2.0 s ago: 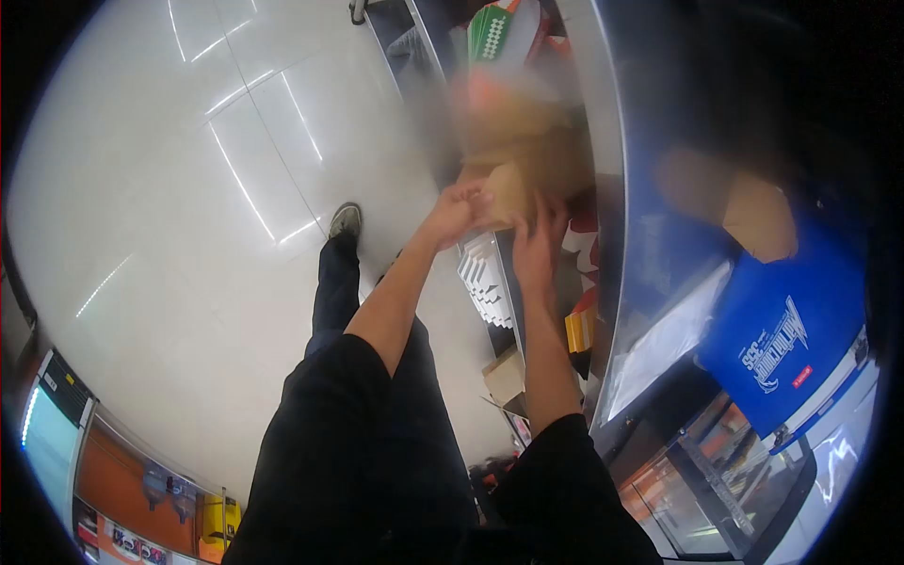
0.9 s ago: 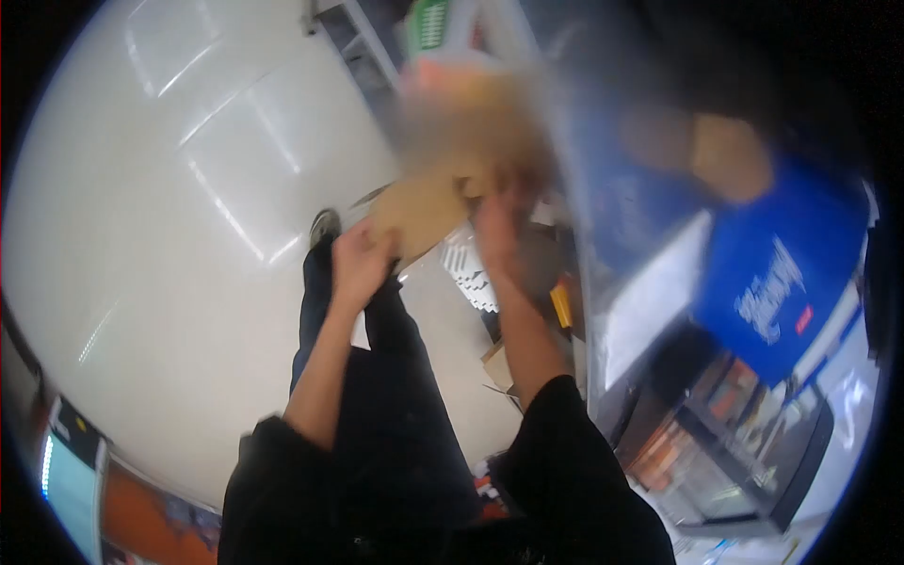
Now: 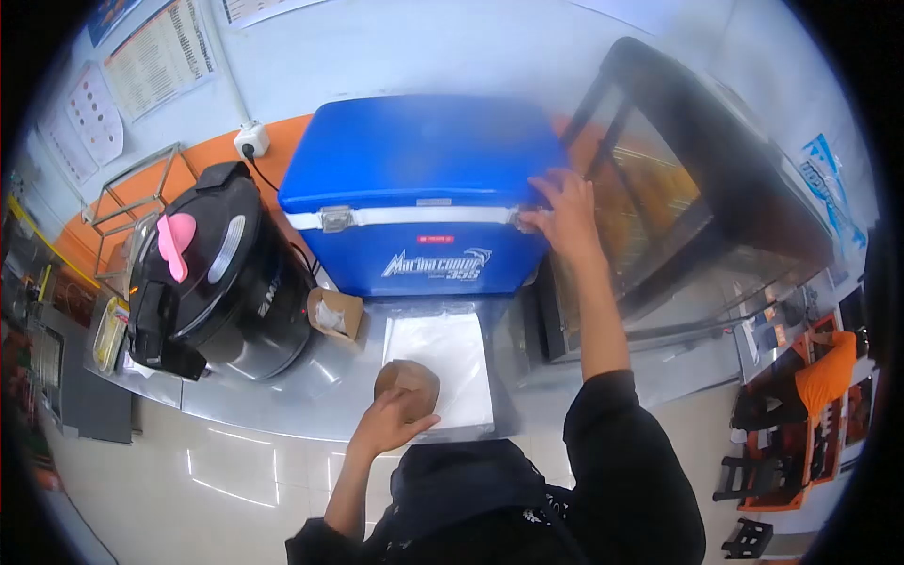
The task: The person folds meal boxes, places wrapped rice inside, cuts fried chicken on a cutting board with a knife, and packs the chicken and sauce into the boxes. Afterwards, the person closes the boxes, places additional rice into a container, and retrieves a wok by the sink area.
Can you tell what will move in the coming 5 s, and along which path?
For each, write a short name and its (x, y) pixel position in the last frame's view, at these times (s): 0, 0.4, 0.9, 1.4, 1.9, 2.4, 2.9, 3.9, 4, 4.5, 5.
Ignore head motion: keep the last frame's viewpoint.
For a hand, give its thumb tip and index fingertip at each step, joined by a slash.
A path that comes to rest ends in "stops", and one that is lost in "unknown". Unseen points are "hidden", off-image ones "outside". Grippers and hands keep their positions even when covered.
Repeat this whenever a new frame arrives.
blue cooler lid: (424, 148) (441, 138) (420, 149) (411, 150) (424, 71) (400, 75) (395, 74) hidden hidden (396, 189) (369, 186)
white wrapped rice portion: hidden hidden hidden hidden (434, 159) (450, 202) (456, 224) (436, 228) (429, 229) (399, 387) (397, 384)
left hand: (426, 415)/(420, 395) (377, 174)/(372, 132) (345, 219)/(330, 171) (352, 238)/(337, 201) (313, 59)/(320, 38) (334, 14)/(328, 3) (333, 19)/(329, 5) unknown
right hand: (530, 214)/(534, 181) (534, 204)/(529, 166) (530, 212)/(542, 173) (531, 211)/(545, 179) (538, 86)/(545, 89) (448, 218)/(443, 195) (456, 237)/(445, 210) unknown

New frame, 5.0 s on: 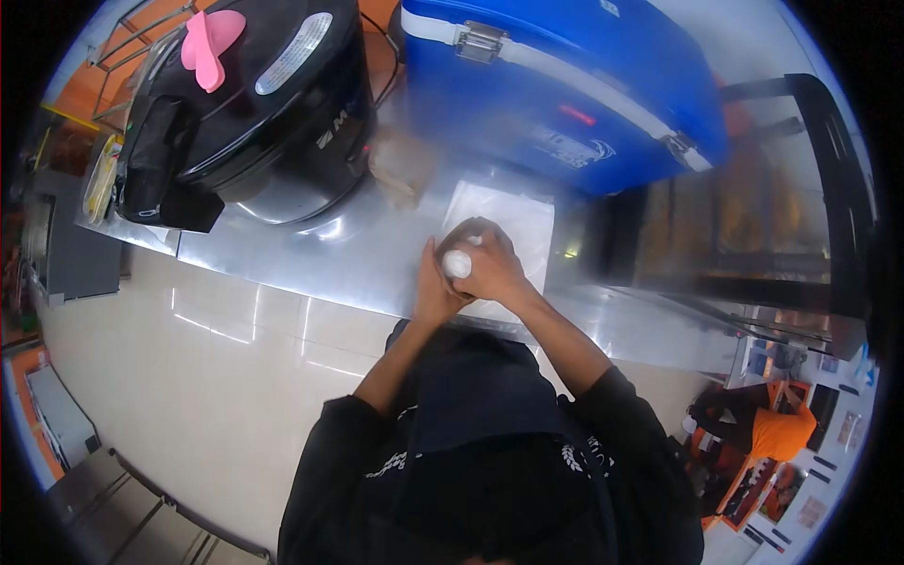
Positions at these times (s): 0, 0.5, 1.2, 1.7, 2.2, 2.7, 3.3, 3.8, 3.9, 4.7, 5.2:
brown paper meal box: (469, 254) (475, 260) (330, 334) (143, 396) (66, 370) (44, 361) (30, 336) (17, 286) (18, 272) (35, 200) hidden
white wrapped rice portion: (460, 260) (471, 257) (340, 319) (162, 380) (80, 360) (53, 354) (36, 331) (20, 282) (20, 269) (32, 201) hidden
left hand: (478, 290)/(435, 240) (484, 279)/(446, 244) (367, 358)/(306, 343) (165, 415)/(152, 402) (98, 405)/(104, 396) unknown
right hand: (460, 280)/(457, 247) (508, 238)/(510, 231) (339, 313)/(328, 315) (140, 377)/(150, 382) (65, 357)/(72, 365) (42, 351)/(48, 356) (30, 329)/(33, 333) (17, 283)/(19, 281) (18, 271)/(20, 268) (34, 202)/(37, 199) (32, 242)/(34, 242)

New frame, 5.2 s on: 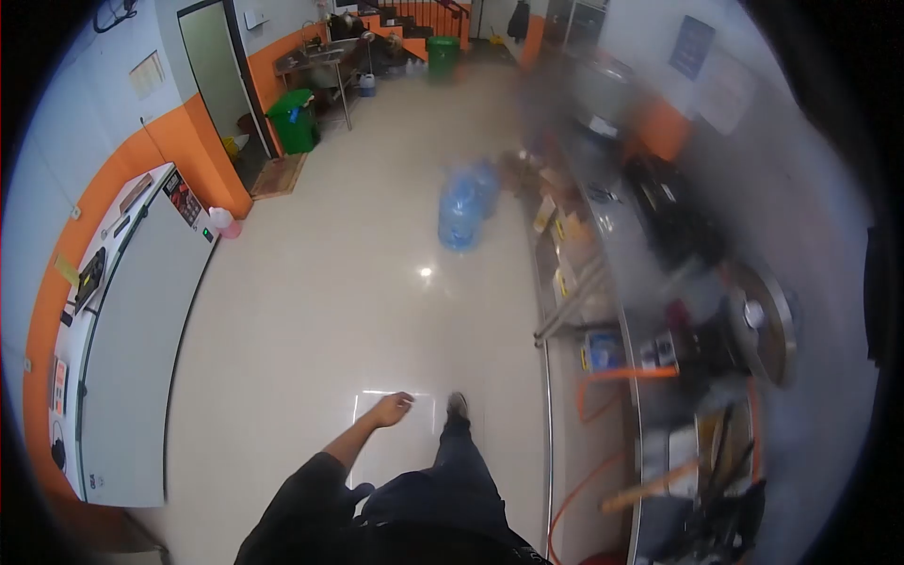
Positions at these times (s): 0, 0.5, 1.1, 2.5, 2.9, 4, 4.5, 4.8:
left hand: (407, 405)/(411, 402) (333, 337)/(327, 341) (360, 128)/(362, 135) (380, 54)/(382, 55) (365, 35)/(366, 37) (347, 11)/(345, 12) stops
right hand: (522, 503)/(519, 505) (522, 249)/(520, 255) (437, 169)/(437, 174) (427, 66)/(428, 67) (410, 43)/(411, 43) (348, 12)/(347, 12) stops

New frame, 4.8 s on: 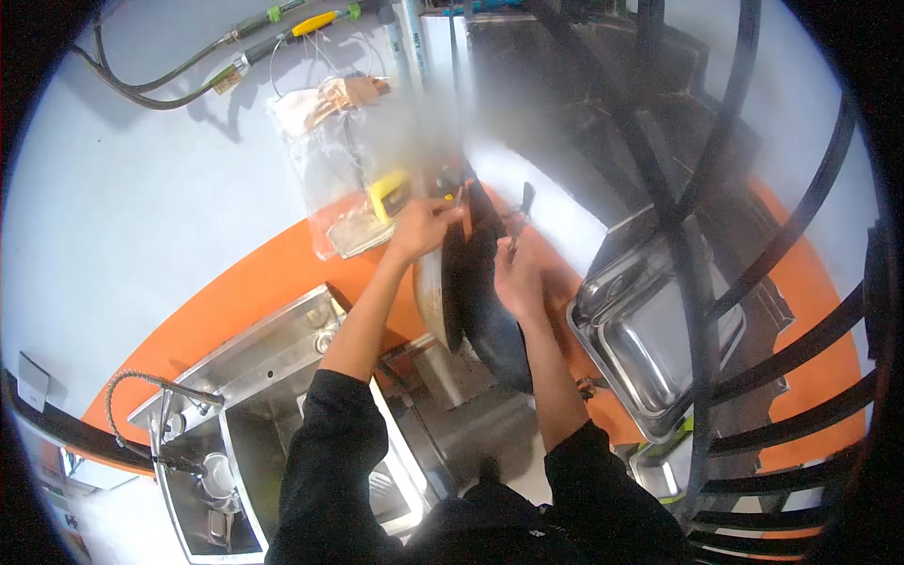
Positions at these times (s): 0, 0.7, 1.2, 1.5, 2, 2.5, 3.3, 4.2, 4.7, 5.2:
black wok: (492, 308) (468, 389) (468, 430) (466, 432) (460, 438) (464, 444) (476, 479) outside hidden hidden
stained silver wok: (436, 290) (440, 281) (494, 297) (519, 303) (529, 303) (519, 307) (514, 315) hidden hidden hidden
left hand: (460, 209)/(457, 210) (482, 217)/(478, 212) (516, 231)/(512, 231) (527, 233)/(519, 237) (536, 236)/(525, 244) (533, 233)/(519, 232) (523, 255)/(517, 244) outside unknown
right hand: (502, 246)/(504, 242) (495, 370)/(494, 367) (480, 423)/(486, 425) (479, 430)/(481, 428) (479, 435)/(480, 432) (480, 434)/(483, 433) (495, 441)/(500, 441) unknown

